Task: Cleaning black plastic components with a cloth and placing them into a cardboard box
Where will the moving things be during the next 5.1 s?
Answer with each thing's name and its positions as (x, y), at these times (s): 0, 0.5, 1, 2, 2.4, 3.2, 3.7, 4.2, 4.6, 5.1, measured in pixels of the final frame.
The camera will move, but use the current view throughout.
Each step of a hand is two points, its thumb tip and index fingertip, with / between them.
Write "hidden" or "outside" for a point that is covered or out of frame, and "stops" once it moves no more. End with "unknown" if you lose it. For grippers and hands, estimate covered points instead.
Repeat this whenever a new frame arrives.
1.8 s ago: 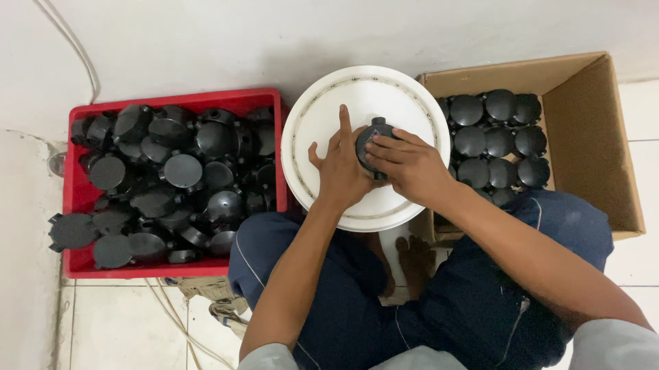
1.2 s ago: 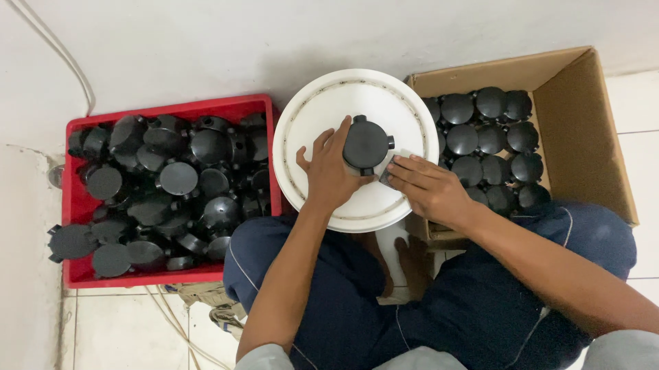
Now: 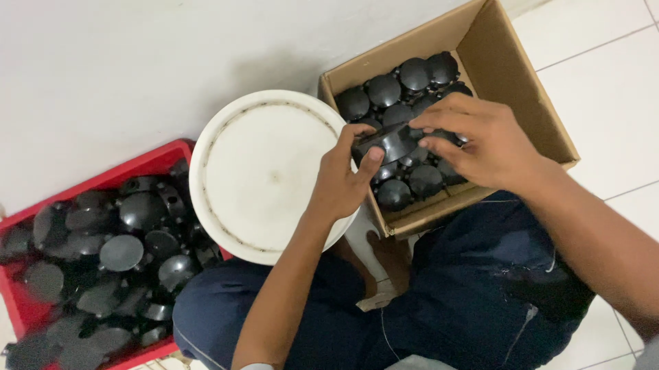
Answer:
round black plastic junction box: (387, 145) (458, 119) (446, 111) (440, 105) (434, 102) (432, 101) stops
left hand: (379, 149)/(373, 132) (440, 122)/(442, 117) (430, 137)/(421, 129) (443, 139)/(431, 133) (442, 136)/(427, 130) (443, 132)/(429, 125) (433, 118)/(418, 113) (402, 99)/(377, 78) (254, 181)/(218, 143) (66, 308)/(42, 296)
right hand: (423, 139)/(412, 126) (488, 111)/(482, 104) (464, 116)/(462, 116) (447, 113)/(456, 97) (439, 110)/(451, 102) (448, 115)/(451, 98) (455, 116)/(460, 95) (479, 77)/(481, 42) (307, 171)/(294, 146) (147, 239)/(126, 221)

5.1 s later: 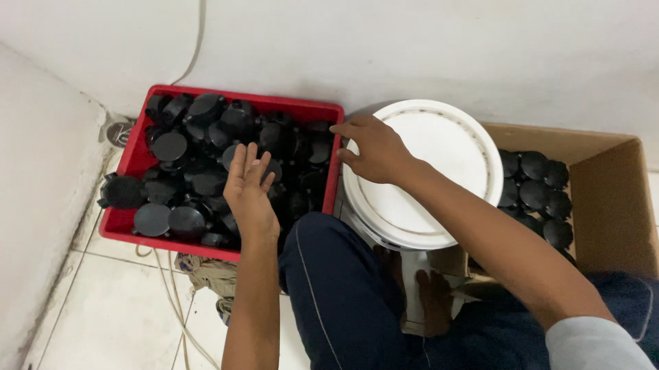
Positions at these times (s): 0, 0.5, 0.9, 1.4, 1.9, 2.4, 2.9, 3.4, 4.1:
round black plastic junction box: (236, 158) (236, 158) (236, 158) (236, 158) (236, 158) (237, 163) (235, 154) (311, 130) (439, 168)
left hand: (259, 163)/(240, 145) (273, 155)/(271, 157) (280, 151)/(276, 156) (281, 152)/(275, 156) (244, 159)/(215, 140) (220, 158)/(215, 146) (239, 179)/(207, 139) (310, 166)/(277, 102) (429, 197)/(425, 137)
right hand: (341, 151)/(333, 130) (297, 154)/(291, 134) (296, 153)/(287, 126) (299, 155)/(288, 132) (262, 158)/(238, 131) (249, 152)/(224, 143) (254, 159)/(223, 137) (332, 147)/(310, 112) (457, 189)/(447, 155)

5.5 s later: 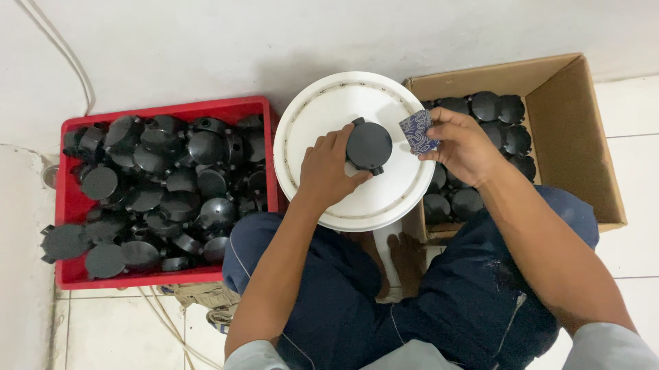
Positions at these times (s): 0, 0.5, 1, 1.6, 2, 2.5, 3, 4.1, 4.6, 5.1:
round black plastic junction box: (369, 146) (371, 152) (372, 151) (372, 152) (373, 153) (373, 151) (372, 144) (367, 153) (379, 158) (378, 157)
small blue patterned cloth: (418, 132) (406, 133) (389, 132) (393, 152) (407, 130) (400, 142) (417, 142) (419, 149) (411, 134) (391, 160)
left hand: (370, 176)/(351, 127) (369, 184)/(352, 128) (373, 186)/(357, 131) (377, 183)/(357, 132) (374, 187)/(357, 135) (378, 182)/(357, 132) (378, 167)/(350, 130) (346, 136)/(333, 149) (379, 187)/(361, 129) (379, 186)/(362, 133)
right hand: (430, 133)/(421, 126) (408, 136)/(401, 126) (403, 135)/(391, 128) (403, 168)/(391, 158) (422, 134)/(406, 126) (411, 144)/(399, 146) (423, 147)/(411, 148) (398, 140)/(404, 141) (414, 136)/(405, 124) (404, 173)/(389, 164)

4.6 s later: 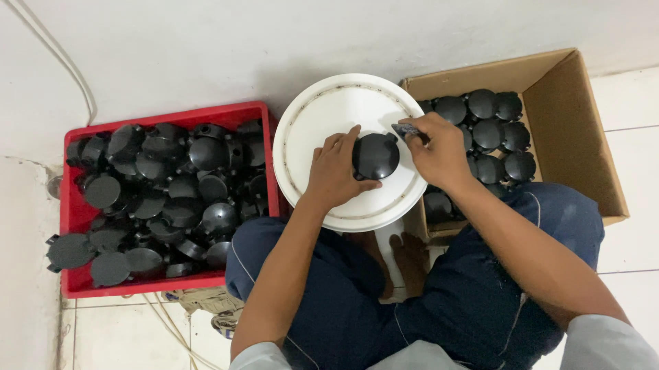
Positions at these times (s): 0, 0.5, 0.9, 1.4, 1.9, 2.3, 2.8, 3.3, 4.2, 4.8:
round black plastic junction box: (376, 156) (375, 155) (362, 148) (357, 148) (358, 149) stops
small blue patterned cloth: (407, 132) (387, 158) (355, 147) (345, 130) (364, 129) (370, 162) (361, 141) (353, 128) (367, 156) (367, 149)
left hand: (377, 186)/(358, 129) (377, 184)/(358, 133) (364, 176)/(339, 125) (361, 178)/(332, 121) (365, 178)/(329, 120) (362, 177)/(327, 120) (362, 177)/(326, 121) (365, 177)/(328, 119) (358, 174)/(326, 118) (364, 177)/(327, 118)
right hand: (410, 133)/(401, 122) (401, 171)/(386, 162) (360, 164)/(349, 157) (355, 138)/(343, 135) (375, 139)/(361, 130) (383, 178)/(368, 171) (360, 167)/(347, 160) (364, 141)/(348, 132) (372, 177)/(358, 171) (372, 171)/(357, 165)

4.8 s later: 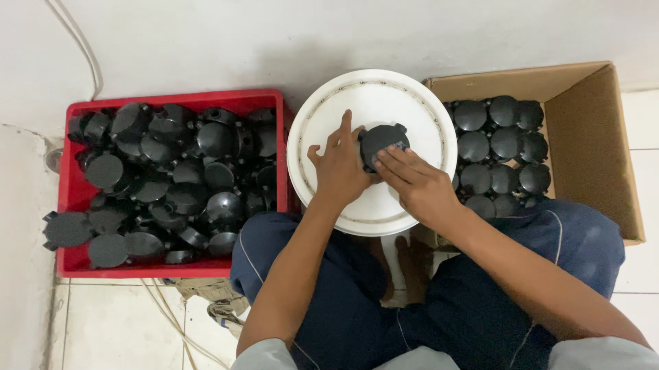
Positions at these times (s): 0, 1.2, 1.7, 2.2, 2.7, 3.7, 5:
small blue patterned cloth: (389, 151) (423, 134) (407, 138) (406, 134) (406, 131) (414, 127) (406, 123)
left hand: (381, 179)/(348, 114) (400, 158)/(381, 130) (400, 161)/(386, 126) (393, 159)/(380, 130) (393, 158)/(381, 130) (389, 156)/(380, 130) (390, 157)/(375, 130)
right hand: (392, 175)/(376, 167) (437, 141)/(423, 121) (421, 147)/(408, 136) (415, 147)/(401, 136) (418, 142)/(405, 131) (424, 141)/(411, 128) (422, 139)/(408, 119)

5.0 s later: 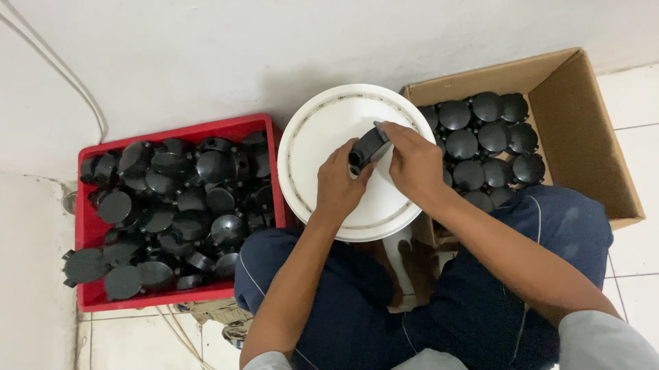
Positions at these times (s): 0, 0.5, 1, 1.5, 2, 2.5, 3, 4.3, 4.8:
round black plastic junction box: (367, 148) (363, 151) (383, 158) (380, 160) (377, 158) (373, 159) (374, 158) (372, 151) (373, 156)
small blue patterned cloth: (381, 131) (408, 132) (409, 148) (410, 149) (386, 147) (377, 149) (382, 145) (400, 138) (388, 138)
left hand: (371, 164)/(355, 140) (370, 161)/(359, 135) (381, 167)/(380, 141) (380, 171)/(381, 145) (380, 169)/(375, 142) (380, 171)/(375, 147) (380, 171)/(375, 143) (374, 163)/(364, 137) (377, 169)/(371, 142)
right hand: (398, 143)/(382, 126) (410, 131)/(404, 122) (416, 147)/(403, 135) (400, 162)/(401, 176) (400, 146)/(382, 139) (388, 153)/(374, 142) (398, 153)/(381, 138) (401, 156)/(382, 148) (396, 144)/(375, 141)

